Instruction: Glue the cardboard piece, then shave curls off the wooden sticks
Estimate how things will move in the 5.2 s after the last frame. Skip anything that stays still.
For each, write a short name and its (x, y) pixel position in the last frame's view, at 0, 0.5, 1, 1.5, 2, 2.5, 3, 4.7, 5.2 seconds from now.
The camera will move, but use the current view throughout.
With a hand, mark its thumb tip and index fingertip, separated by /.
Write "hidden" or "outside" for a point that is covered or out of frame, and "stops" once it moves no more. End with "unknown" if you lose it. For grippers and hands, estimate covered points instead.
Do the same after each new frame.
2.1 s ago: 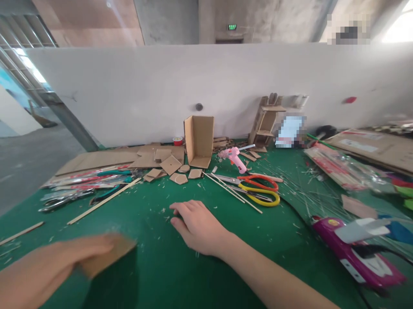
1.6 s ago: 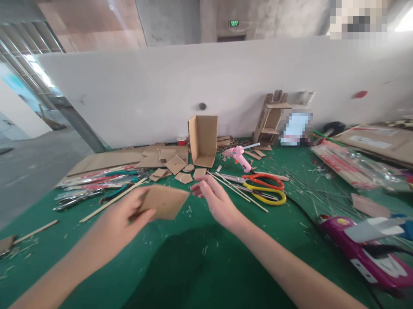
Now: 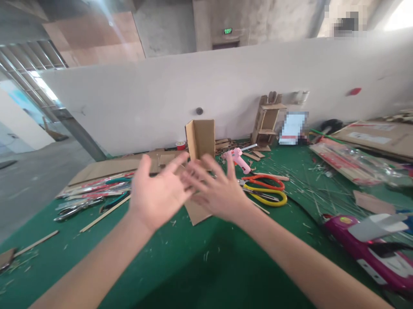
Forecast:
larger cardboard square with hole: (197, 213) (197, 213) (186, 208) (195, 208) (194, 197) (165, 193) (156, 187) (165, 181) (165, 181)
thin wooden stick: (228, 189) (228, 189) (216, 182) (217, 167) (212, 182) (215, 178) (215, 179) (222, 192) (222, 192)
left hand: (157, 157)/(189, 156) (204, 215)/(202, 191) (190, 201)/(187, 197) (193, 197)/(193, 188) (194, 192)/(193, 191) (164, 182)/(167, 180) (151, 175)/(151, 170) unknown
right hand: (193, 201)/(186, 178) (215, 192)/(212, 181) (224, 188)/(224, 184) (228, 176)/(228, 178) (221, 187)/(220, 183) (227, 192)/(222, 189) (222, 192)/(221, 191) (209, 198)/(205, 184) (210, 197)/(204, 189)

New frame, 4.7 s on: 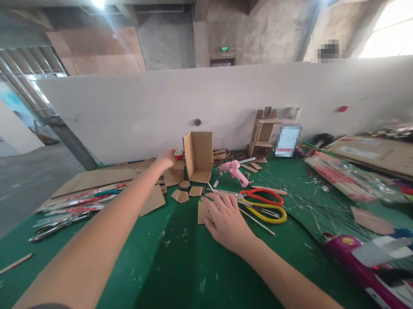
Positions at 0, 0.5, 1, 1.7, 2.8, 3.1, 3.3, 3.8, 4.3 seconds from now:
red thread spool: (178, 155) (177, 152) (177, 149) (182, 203) (177, 188) (162, 179) (156, 173) (165, 143) (168, 141)
right hand: (206, 216)/(202, 200) (208, 215)/(201, 206) (210, 212)/(204, 205) (190, 226)/(183, 215) (205, 108)/(207, 112) (216, 100)/(217, 104) (219, 107)/(220, 108) (192, 137)/(183, 136) (184, 142)/(186, 145)

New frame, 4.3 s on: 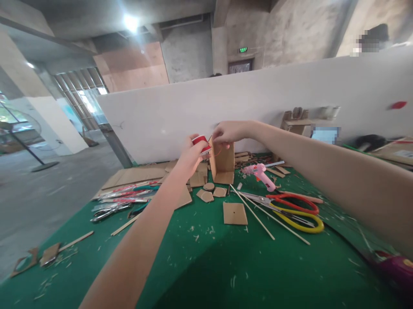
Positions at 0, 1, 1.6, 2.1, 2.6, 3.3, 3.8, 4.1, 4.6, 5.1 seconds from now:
red thread spool: (201, 144) (209, 167) (210, 177) (199, 182) (194, 184) (185, 175) (189, 176) (196, 183) (185, 175) (192, 182)
slim metal craft knife: (250, 196) (250, 196) (250, 196) (250, 196) (250, 196) (250, 196) (250, 196) (259, 201) (215, 182) (215, 206)
left hand: (209, 143)/(201, 134) (220, 169)/(211, 163) (222, 182)/(211, 174) (209, 187)/(203, 177) (204, 189)/(200, 178) (189, 177)/(194, 172) (194, 178)/(198, 173) (199, 181)/(202, 176) (193, 181)/(188, 159) (192, 188)/(202, 172)
right hand: (215, 145)/(215, 147) (221, 171)/(219, 173) (222, 163)/(226, 168) (231, 155)/(234, 157) (233, 157)/(233, 158) (260, 197)/(261, 200) unknown

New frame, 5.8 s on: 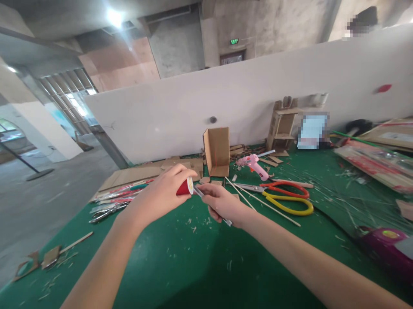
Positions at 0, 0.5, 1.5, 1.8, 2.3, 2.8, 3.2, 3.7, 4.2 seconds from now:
red thread spool: (185, 187) (188, 202) (187, 203) (187, 198) (187, 189) (191, 186) (197, 188) (187, 195) (178, 174)
slim metal craft knife: (212, 205) (199, 195) (194, 197) (193, 195) (195, 190) (203, 184) (225, 184) (235, 189) (245, 194)
left hand: (190, 193)/(197, 179) (188, 208)/(210, 190) (191, 204)/(210, 193) (189, 202)/(205, 190) (190, 192)/(201, 182) (201, 186)/(208, 184) (209, 182)/(214, 180) (193, 193)/(203, 177) (186, 171)/(182, 162)
right hand: (202, 197)/(194, 190) (210, 205)/(200, 197) (211, 207)/(204, 203) (211, 206)/(204, 200) (214, 198)/(204, 190) (220, 196)/(211, 189) (228, 199)/(219, 191) (236, 197)/(234, 199) (260, 197)/(253, 198)

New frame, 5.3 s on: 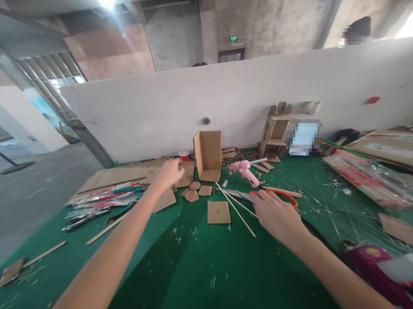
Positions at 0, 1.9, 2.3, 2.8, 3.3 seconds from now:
right hand: (257, 203)/(253, 199) (249, 210)/(246, 203) (249, 210)/(246, 203) (241, 218)/(236, 206) (230, 232)/(231, 224)

